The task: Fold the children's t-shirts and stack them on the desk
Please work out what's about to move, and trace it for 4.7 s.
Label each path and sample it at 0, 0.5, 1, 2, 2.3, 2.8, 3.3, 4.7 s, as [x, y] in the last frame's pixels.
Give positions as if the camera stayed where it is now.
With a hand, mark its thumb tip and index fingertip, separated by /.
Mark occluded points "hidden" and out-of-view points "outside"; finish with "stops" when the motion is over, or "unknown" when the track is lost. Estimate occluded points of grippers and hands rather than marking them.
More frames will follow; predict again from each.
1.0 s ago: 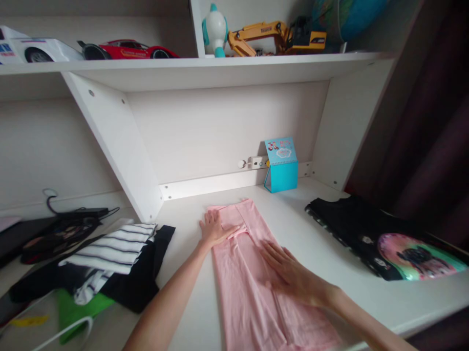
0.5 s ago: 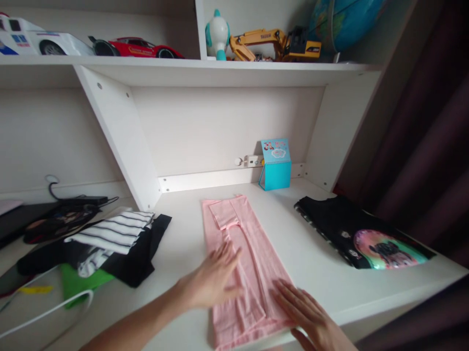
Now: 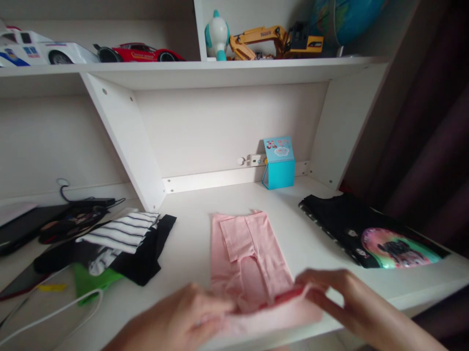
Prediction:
pink t-shirt with black lettering: [249, 268] [247, 243] [245, 243] [260, 245] [262, 251] [256, 250] [265, 251] hidden
left hand: [220, 320]/[219, 327] [223, 219]/[220, 219] [219, 221]/[220, 216] [270, 289]/[277, 274] [228, 239]/[234, 231] [237, 252]/[239, 238] [238, 251]/[241, 240] [173, 214]/[169, 211]
right hand: [304, 288]/[290, 285] [258, 213]/[260, 214] [256, 213]/[259, 213] [277, 239]/[271, 228] [285, 279]/[276, 271] [274, 254]/[272, 235] [293, 244]/[288, 242] unknown

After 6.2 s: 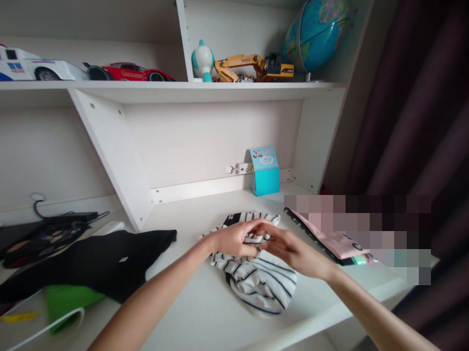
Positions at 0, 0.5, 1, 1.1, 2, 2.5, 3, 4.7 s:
white t-shirt with black stripes: [255, 268] [326, 292] [292, 272] [249, 219] [240, 248] [242, 250] [246, 259] [255, 261]
left hand: [259, 255]/[277, 231] [274, 302]/[254, 279] [218, 217]/[209, 219] [203, 174]/[199, 175] [199, 286]/[208, 273] [198, 273]/[216, 268] [200, 253]/[204, 245] [147, 152]/[148, 152]

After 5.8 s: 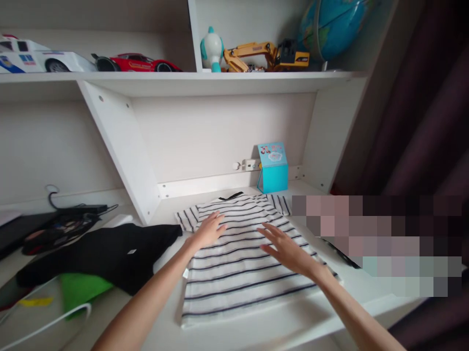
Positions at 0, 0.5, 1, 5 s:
white t-shirt with black stripes: [245, 255] [246, 252] [240, 247] [268, 260]
left hand: [227, 226]/[226, 217] [220, 223]/[213, 214] [220, 223]/[218, 214] [229, 216]/[226, 206]
right hand: [265, 245]/[261, 231] [259, 215]/[258, 215] [251, 196]/[254, 194] unknown

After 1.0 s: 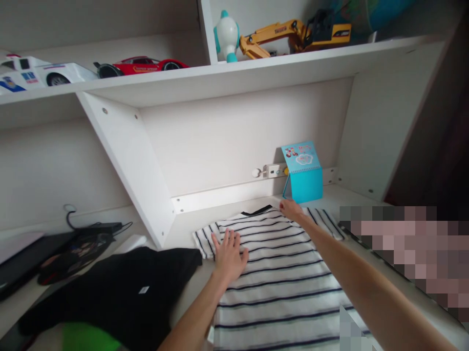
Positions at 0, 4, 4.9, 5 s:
white t-shirt with black stripes: [275, 278] [318, 302] [311, 301] [312, 302]
left hand: [248, 248]/[242, 234] [257, 237]/[251, 223] [271, 209]/[275, 211] [266, 206]/[271, 209]

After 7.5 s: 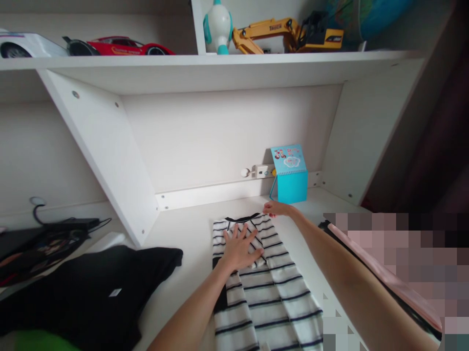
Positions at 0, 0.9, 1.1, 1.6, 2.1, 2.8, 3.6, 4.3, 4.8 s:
white t-shirt with black stripes: [262, 283] [271, 319] [268, 318] [276, 334] outside [262, 290] [271, 250] [278, 293] [280, 301]
left hand: [263, 249]/[257, 231] [264, 249]/[256, 229] [261, 244]/[256, 229] outside unknown
right hand: [262, 213]/[262, 213] outside unknown

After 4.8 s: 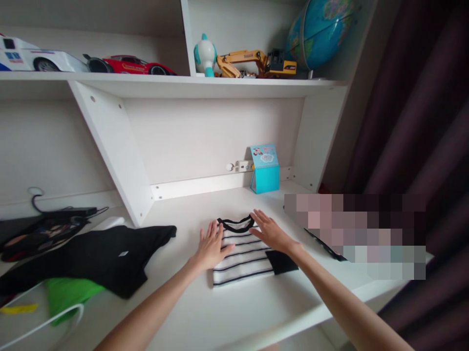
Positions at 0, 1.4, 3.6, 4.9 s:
white t-shirt with black stripes: [248, 252] [299, 228] hidden [346, 226]
black t-shirt with pale print: [99, 258] [99, 258] [190, 264] [236, 272]
left hand: [233, 246]/[222, 226] [272, 228]/[269, 214] [223, 237]/[227, 223] [245, 238]/[247, 214]
right hand: [250, 234]/[248, 219] [322, 208]/[321, 204] unknown

